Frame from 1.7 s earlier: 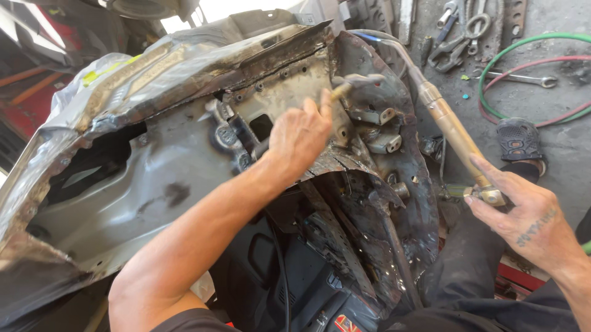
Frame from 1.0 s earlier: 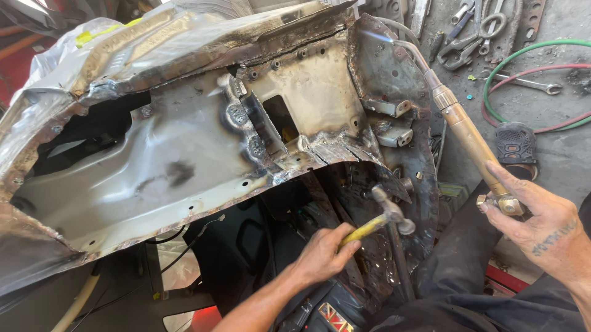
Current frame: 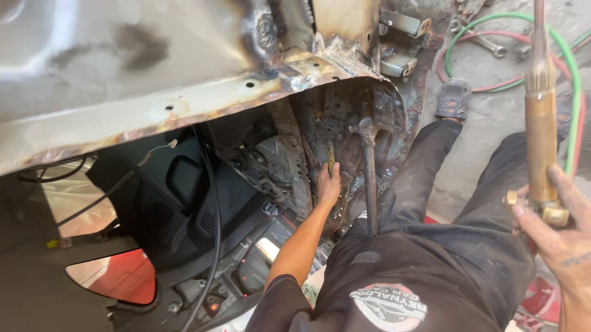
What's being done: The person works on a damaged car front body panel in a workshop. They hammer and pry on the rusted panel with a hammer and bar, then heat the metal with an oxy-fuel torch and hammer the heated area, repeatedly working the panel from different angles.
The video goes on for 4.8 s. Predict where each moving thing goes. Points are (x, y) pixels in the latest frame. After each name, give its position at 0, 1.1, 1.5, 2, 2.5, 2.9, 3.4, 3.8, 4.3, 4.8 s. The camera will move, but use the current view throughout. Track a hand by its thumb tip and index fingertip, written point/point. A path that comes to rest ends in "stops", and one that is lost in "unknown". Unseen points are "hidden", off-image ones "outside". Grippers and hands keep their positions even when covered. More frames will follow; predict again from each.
brass oxy-fuel torch: (540, 106) (471, 182) (478, 172) (549, 177) (550, 254) (540, 276) (483, 280) (361, 208) (378, 189) (482, 137)
small yellow-handled hammer: (331, 155) (323, 166) stops
long dark-handled ball-peen hammer: (371, 175) (372, 165) (366, 177) (332, 179) (308, 184) stops
short-handled sledgehammer: hidden (294, 228) (294, 228) (294, 228) (294, 228) (305, 218) (300, 223) (288, 249) (357, 222) (422, 156)
left hand: (338, 160)/(335, 166) (394, 173)/(395, 178) (387, 180)/(392, 180) (350, 176)/(353, 175) (308, 198)/(304, 194) (303, 207)/(317, 208) (302, 210)/(309, 209) (291, 242)/(292, 244) (370, 227)/(368, 222) (439, 151)/(442, 153)
right hand: (521, 211)/(554, 176) (497, 292)/(511, 252) (531, 293)/(547, 251) (577, 275)/(583, 249) (542, 264)/(560, 244) (526, 285)/(548, 260) (470, 292)/(491, 261) (379, 286)/(392, 253) (406, 277)/(422, 237) (570, 281)/(577, 207)

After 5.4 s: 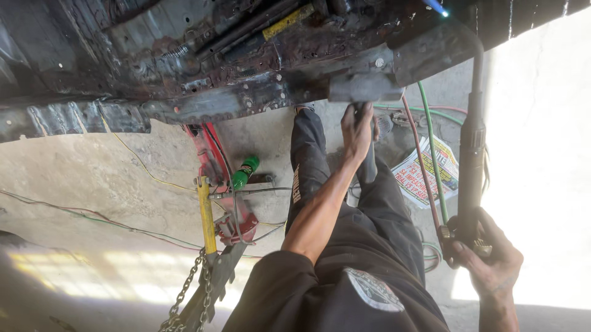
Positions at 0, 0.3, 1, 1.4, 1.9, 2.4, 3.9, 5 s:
brass oxy-fuel torch: (472, 143) (472, 141) (466, 134) (473, 141) (476, 133) (508, 147) (500, 140) (461, 123)
short-handled sledgehammer: (365, 101) (366, 76) (366, 73) (365, 78) (363, 165) (432, 125) (389, 145) (354, 66)
left hand: (369, 105)/(371, 110) (378, 88)/(376, 93) (379, 83)/(372, 88) (378, 89)/(376, 94) (371, 166)/(370, 173) (439, 140)/(436, 140) (394, 157)/(391, 153) (356, 67)/(369, 86)
right hand: (453, 240)/(470, 206) (457, 239)/(476, 204) (449, 234)/(468, 200) (452, 239)/(469, 205) (459, 235)/(477, 198) (471, 251)/(493, 218) (465, 246)/(480, 219) (431, 237)/(453, 200)

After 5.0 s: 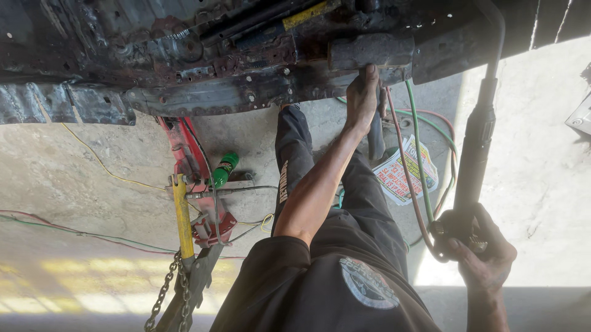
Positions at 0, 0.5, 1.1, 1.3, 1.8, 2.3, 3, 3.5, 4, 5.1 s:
brass oxy-fuel torch: (479, 129) (467, 110) (495, 121) (434, 140) (424, 181) (448, 183) (422, 203) (404, 200) (400, 198) (241, 108)
short-handled sledgehammer: (371, 66) (283, 124) (360, 74) (347, 73) (322, 60) (320, 49) (315, 56) (305, 35) (312, 29) (322, 54)
left hand: (371, 67)/(378, 87) (283, 123)/(304, 129) (370, 67)/(376, 86) (355, 68)/(366, 85) (339, 58)/(347, 81) (344, 49)/(350, 72) (331, 80)/(320, 77) (306, 61)/(298, 39) (303, 58)/(299, 32) (255, 143)/(255, 146)
right hand: (450, 237)/(467, 201) (456, 215)/(466, 185) (468, 221)/(479, 193) (432, 229)/(440, 200) (407, 254)/(427, 227) (412, 246)/(426, 226) (364, 243)/(389, 234) (347, 251)/(371, 237) (348, 257)/(374, 237) (276, 53)/(293, 77)

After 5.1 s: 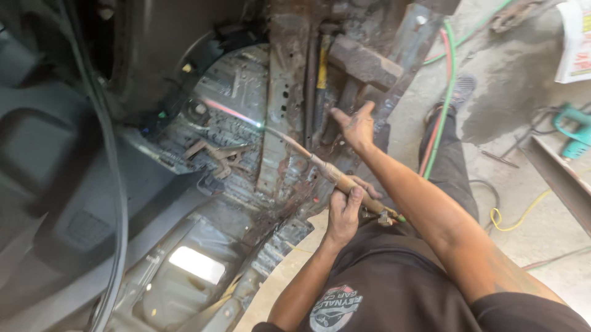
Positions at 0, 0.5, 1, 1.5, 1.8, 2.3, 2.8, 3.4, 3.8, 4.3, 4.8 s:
brass oxy-fuel torch: (332, 173) (333, 161) (355, 165) (332, 169) (335, 173) (354, 149) (361, 139) (350, 143) (353, 153) (345, 156) (331, 164)
short-handled sledgehammer: (360, 74) (370, 77) (397, 88) (410, 114) (415, 47) (406, 46) (409, 59) (470, 50) (568, 121) (563, 108) (447, 38)
left hand: (359, 185)/(365, 185) (361, 178)/(365, 177) (385, 185)/(383, 183) (356, 185)/(356, 187) (357, 188)/(360, 191) (381, 170)/(375, 172) (393, 157)/(385, 158) (383, 162)/(380, 164) (376, 170)/(376, 175) (365, 174)/(366, 178) (356, 180)/(358, 182)
right hand: (335, 110)/(361, 107) (373, 126)/(376, 117) (386, 146)/(386, 133) (389, 154)/(391, 134) (394, 105)/(393, 89) (390, 105)/(391, 93) (402, 124)/(403, 103) (432, 113)/(441, 106) (499, 149)/(507, 151) (511, 136)/(516, 147) (414, 89)/(424, 84)

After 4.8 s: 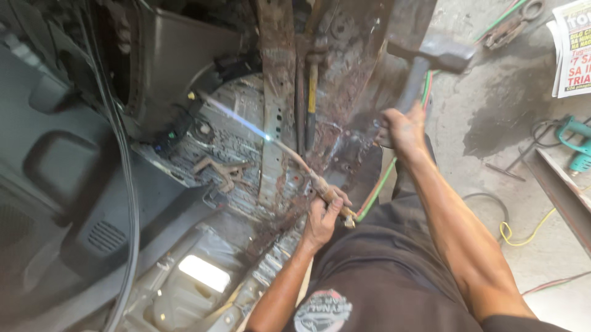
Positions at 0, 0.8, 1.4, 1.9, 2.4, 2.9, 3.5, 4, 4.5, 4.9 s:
brass oxy-fuel torch: (319, 183) (321, 178) (329, 186) (329, 177) (306, 200) (322, 172) (330, 154) (344, 170) (335, 137) (427, 135)
short-handled sledgehammer: (425, 66) (431, 48) (426, 44) (415, 148) (382, 68) (377, 69) (366, 64) stops
left hand: (341, 198)/(344, 199) (337, 194)/(343, 196) (346, 201)/(348, 205) (347, 193)/(349, 192) (326, 208)/(330, 207) (341, 186)/(344, 190) (352, 168)/(352, 171) (366, 182)/(367, 185) (359, 153)/(365, 156) (432, 171)/(434, 156)
right hand: (398, 112)/(407, 108) (406, 97)/(411, 93) (399, 99)/(405, 92) (396, 199)/(398, 188) (360, 128)/(360, 118) (353, 123)/(356, 113) (339, 115)/(355, 114) (343, 105)/(361, 113) (378, 138)/(382, 147) (464, 208)/(463, 177)

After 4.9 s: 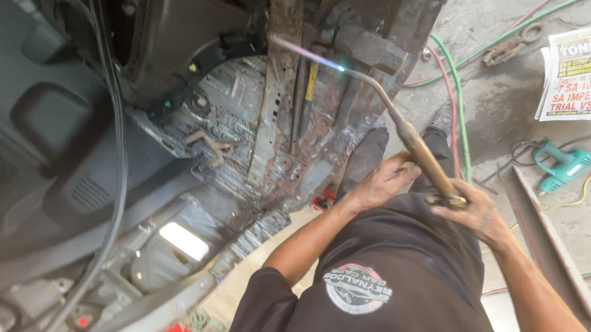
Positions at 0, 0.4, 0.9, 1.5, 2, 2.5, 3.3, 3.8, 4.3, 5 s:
brass oxy-fuel torch: (412, 140) outside outside (587, 101) (590, 23) (561, 23) (562, 39) (509, 69) (450, 74) (519, 42)
short bent metal welding rod: hidden hidden hidden hidden hidden hidden (269, 16) outside hidden hidden
left hand: (410, 174)/(414, 161) (394, 242)/(393, 243) (263, 243)/(268, 238) (319, 35)/(318, 30) (337, 9)/(337, 7) (338, 13)/(335, 5) (278, 46)/(277, 43) (227, 21)/(234, 17) outside outside
right hand: (434, 212)/(439, 184) (565, 197)/(569, 184) (566, 132)/(564, 122) (528, 148)/(543, 134) (496, 108)/(504, 97) (483, 112)/(491, 96) (507, 142)/(511, 119) (471, 161)/(472, 143) (419, 143)/(422, 129) (449, 126)/(458, 110)

